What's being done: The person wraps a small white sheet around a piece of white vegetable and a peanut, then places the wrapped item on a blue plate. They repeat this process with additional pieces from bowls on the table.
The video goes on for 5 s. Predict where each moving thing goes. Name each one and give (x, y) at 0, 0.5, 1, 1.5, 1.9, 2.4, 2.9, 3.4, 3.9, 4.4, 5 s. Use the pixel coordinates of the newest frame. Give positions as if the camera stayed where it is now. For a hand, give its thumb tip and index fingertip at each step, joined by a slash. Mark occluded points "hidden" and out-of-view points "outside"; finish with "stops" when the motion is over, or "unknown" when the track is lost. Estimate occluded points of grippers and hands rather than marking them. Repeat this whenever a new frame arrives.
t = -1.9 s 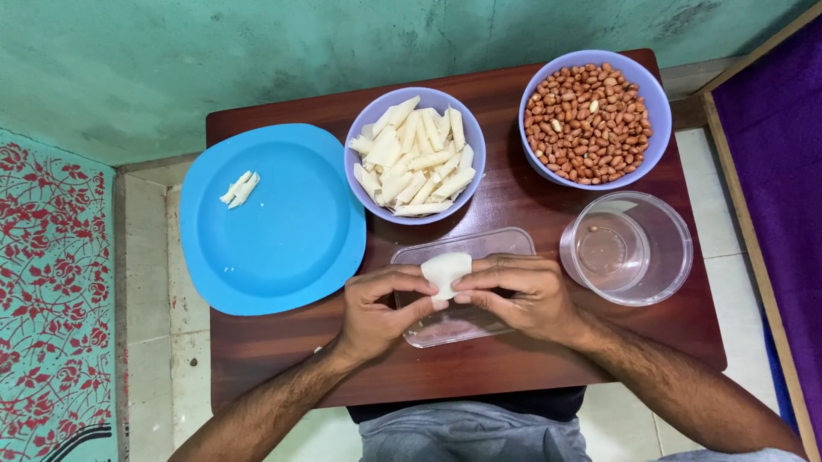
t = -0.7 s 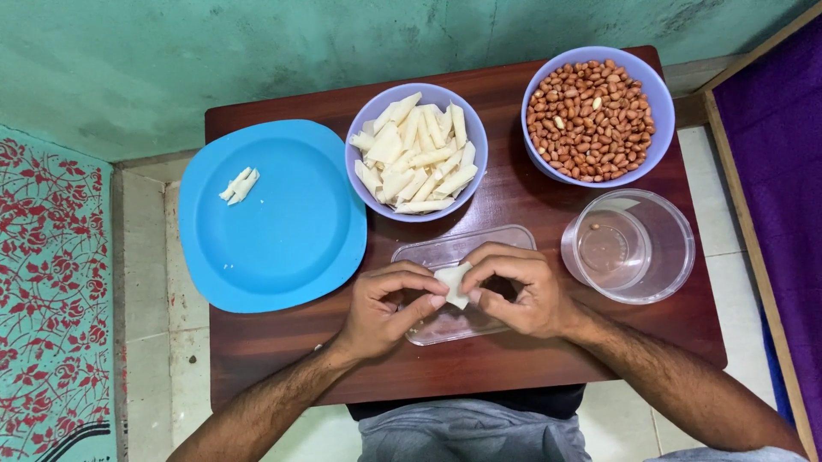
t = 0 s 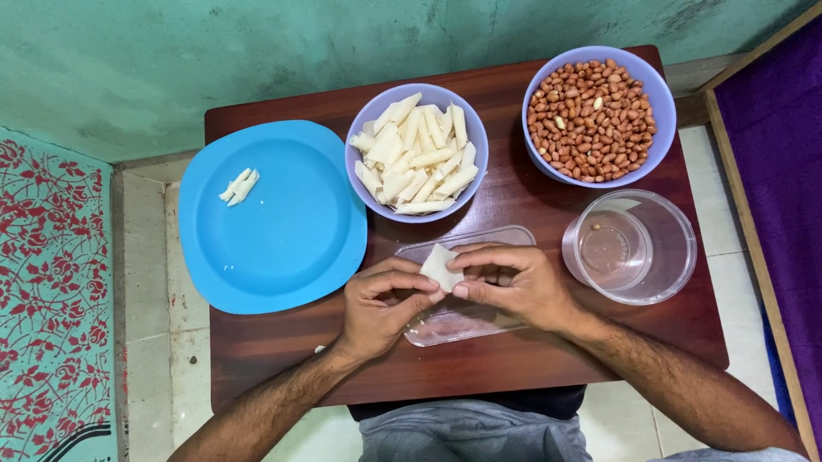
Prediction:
left hand: (444, 295)/(434, 284) (443, 290)/(438, 275) (443, 290)/(436, 278) (449, 296)/(445, 285) (445, 300)/(441, 291) (450, 299)/(444, 290) (439, 294)/(428, 288) (434, 291)/(430, 288) (455, 297)/(457, 287) (442, 295)/(435, 292) (445, 294)/(436, 292)
right hand: (458, 291)/(454, 267) (460, 288)/(455, 274) (463, 279)/(456, 274) (464, 287)/(454, 281) (460, 296)/(458, 290) (459, 295)/(455, 287) (457, 296)/(450, 285) (462, 292)/(457, 283) (464, 284)/(460, 285) (461, 294)/(458, 289) (456, 299)/(458, 294)

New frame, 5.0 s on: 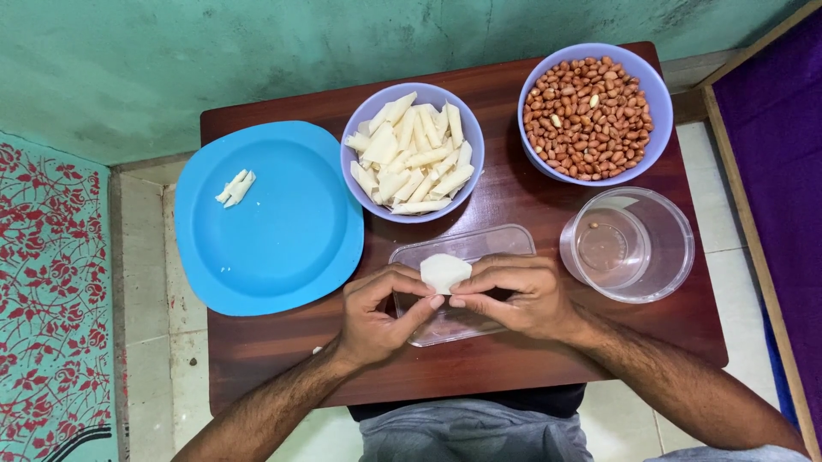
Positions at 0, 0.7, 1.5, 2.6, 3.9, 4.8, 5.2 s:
small white sheet: (444, 273) (445, 275) (440, 277) (445, 283) (440, 275) (440, 291) (457, 284)
right hand: (452, 298)/(454, 294) (465, 291)/(455, 292) (454, 304)/(453, 291) (455, 300)/(462, 301) (457, 293)/(456, 290) (457, 291)/(460, 284) (457, 272)/(453, 250)

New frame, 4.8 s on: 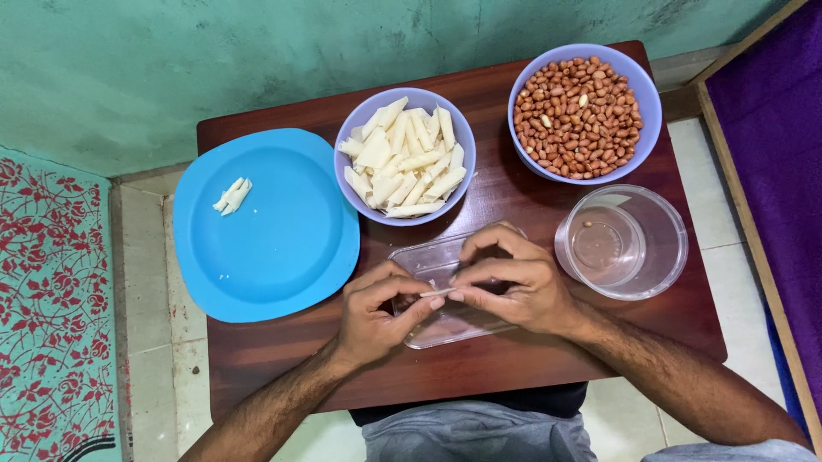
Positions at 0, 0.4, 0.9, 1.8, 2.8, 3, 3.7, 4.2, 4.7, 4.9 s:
small white sheet: (437, 291) (454, 284) (456, 284) (459, 314) (459, 314) (459, 314) (459, 314) (454, 317) (446, 284) (446, 287)
reddish-brown peanut: hidden hidden hidden hidden (581, 135) (581, 134) (501, 252) hidden hidden hidden
left hand: (439, 296)/(432, 294) (444, 297)/(422, 284) (450, 310)/(451, 291) (523, 256)/(518, 253) (579, 149)/(575, 142) (584, 143)/(571, 140) (504, 256)/(494, 254) (449, 326)/(442, 320) (440, 310)/(435, 309) (441, 315)/(438, 314)
right hand: (452, 291)/(454, 284) (453, 272)/(447, 251) (462, 256)/(451, 240) (616, 180)/(603, 165) (592, 142)/(585, 133) (597, 134)/(585, 127) (511, 257)/(501, 250) (456, 319)/(458, 317) (451, 317)/(450, 315) (455, 318)/(454, 310)

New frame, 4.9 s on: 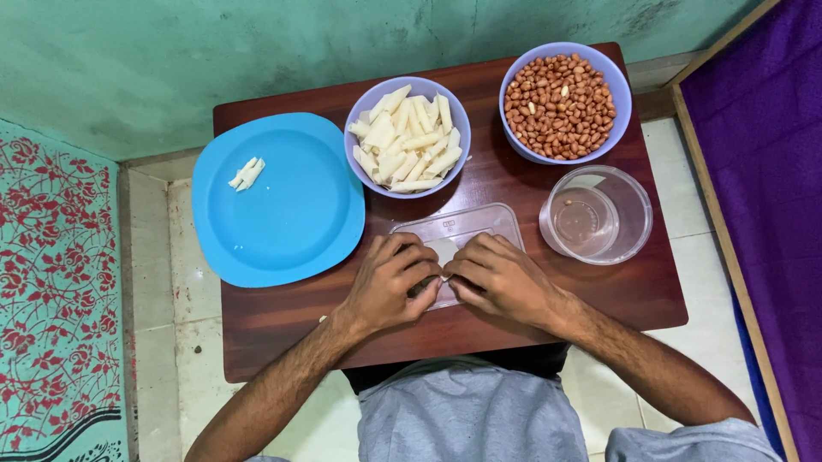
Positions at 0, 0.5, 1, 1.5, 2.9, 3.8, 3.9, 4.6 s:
right hand: (450, 279)/(450, 273) (449, 279)/(452, 275) (445, 279)/(457, 274) (445, 277)/(453, 274) (443, 272)/(448, 269) (440, 266)/(445, 262) stops

